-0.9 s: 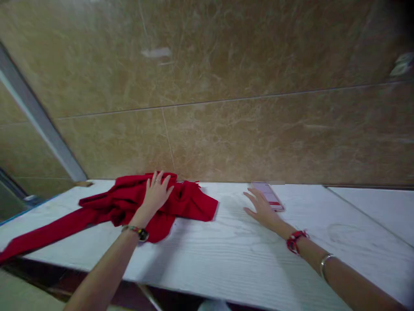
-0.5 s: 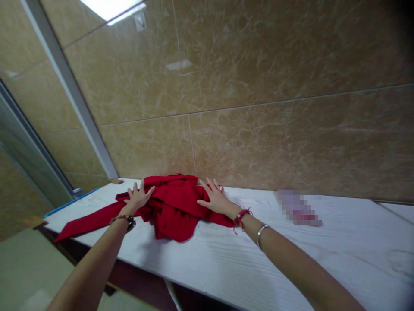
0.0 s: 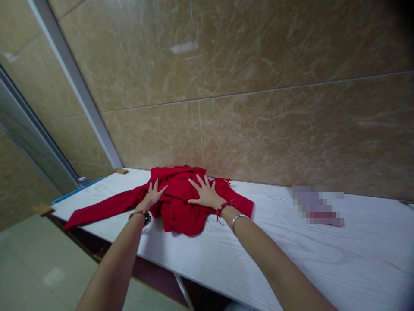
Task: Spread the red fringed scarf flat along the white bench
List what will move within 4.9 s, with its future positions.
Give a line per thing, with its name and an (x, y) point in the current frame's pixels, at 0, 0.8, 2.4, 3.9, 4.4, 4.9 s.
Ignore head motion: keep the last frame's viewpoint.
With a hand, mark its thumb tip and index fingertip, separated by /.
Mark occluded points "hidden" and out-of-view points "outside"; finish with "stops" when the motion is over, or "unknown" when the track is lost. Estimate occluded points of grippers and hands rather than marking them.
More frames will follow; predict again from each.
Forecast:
bundle of red cloth: (178, 199) (182, 198) (219, 197) (180, 182) stops
right hand: (187, 203)/(190, 179) (204, 208)/(202, 184) (245, 194)/(261, 177) (177, 191)/(182, 173) (175, 191)/(182, 174) (180, 198)/(190, 177)

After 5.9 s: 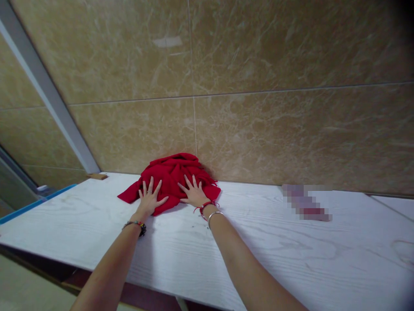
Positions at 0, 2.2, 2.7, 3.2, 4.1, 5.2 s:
red fringed scarf: hidden (265, 142) (324, 217) (309, 222) (339, 228) (351, 215)
bundle of red cloth: (169, 181) (170, 187) (169, 188) (176, 191) stops
left hand: (166, 196)/(161, 181) (155, 193)/(138, 184) (190, 192)/(189, 178) (244, 205)/(247, 201) (264, 210)/(273, 208) (237, 197)/(241, 188)
right hand: (180, 202)/(177, 183) (281, 135)/(278, 135) (349, 203)/(344, 202) (279, 216)/(273, 210) (292, 225)/(284, 204) (388, 188)/(402, 183)

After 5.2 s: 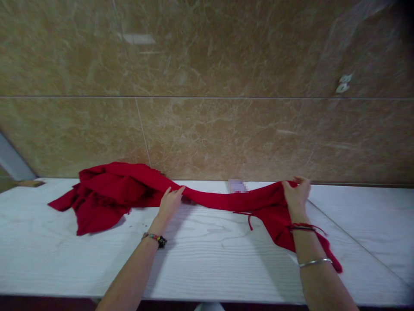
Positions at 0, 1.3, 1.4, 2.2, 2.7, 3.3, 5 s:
red fringed scarf: (259, 202) (256, 208) (255, 209) (252, 213) (254, 212) (254, 212) (238, 218)
left hand: (180, 196)/(185, 187) (190, 212)/(191, 200) (187, 214)/(190, 204) (200, 205)/(202, 207) (202, 206)/(203, 208) (203, 209)/(206, 212) (209, 219)/(215, 216)

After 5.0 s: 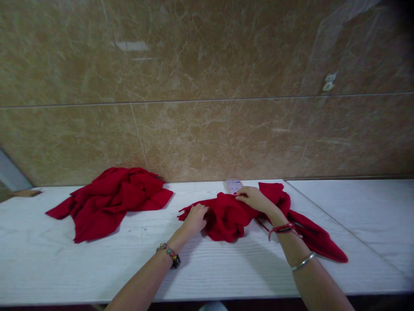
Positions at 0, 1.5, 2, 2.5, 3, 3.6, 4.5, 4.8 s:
red fringed scarf: (236, 216) (239, 218) (237, 215) (232, 224) (231, 221) stops
left hand: (207, 218)/(214, 215) (185, 215)/(178, 223) (188, 216)/(192, 218) (192, 200)/(196, 194) (198, 201)/(196, 204) (194, 199)/(196, 202) (201, 208)/(202, 196) (187, 198)/(191, 196)
right hand: (235, 197)/(234, 201) (244, 198)/(240, 198) (247, 182)/(243, 179) (217, 209)/(211, 211) (220, 202)/(218, 201) (219, 206)/(217, 208) stops

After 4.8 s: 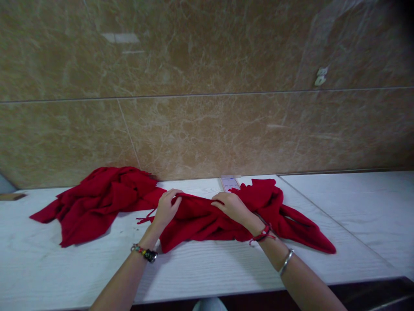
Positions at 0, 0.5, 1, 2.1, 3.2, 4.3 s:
red fringed scarf: (221, 219) (220, 222) (218, 220) (214, 216) (213, 206) (216, 213)
left hand: (179, 197)/(184, 195) (202, 210)/(203, 197) (180, 197)/(183, 197) (190, 199)/(192, 200) (185, 197)/(188, 198) (183, 195)/(186, 193)

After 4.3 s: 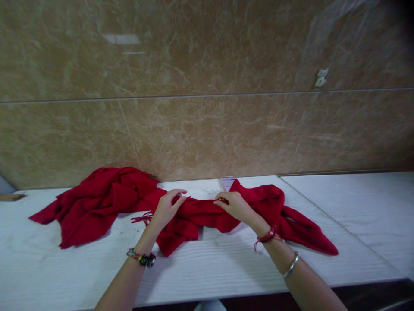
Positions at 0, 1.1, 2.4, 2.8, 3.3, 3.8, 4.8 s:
red fringed scarf: (217, 214) (213, 214) (208, 226) (207, 226) (209, 222) (207, 221) (215, 216)
left hand: (184, 196)/(186, 194) (177, 212)/(178, 208) (186, 203)/(189, 206) (188, 203)/(190, 206) (182, 198)/(184, 202) (171, 192)/(173, 195) (202, 196)/(203, 193)
right hand: (215, 202)/(215, 204) (212, 197)/(208, 198) (204, 208)/(201, 201) (203, 215)/(208, 210) (207, 201)/(208, 202) (206, 203)/(209, 203) (212, 197)/(211, 200)

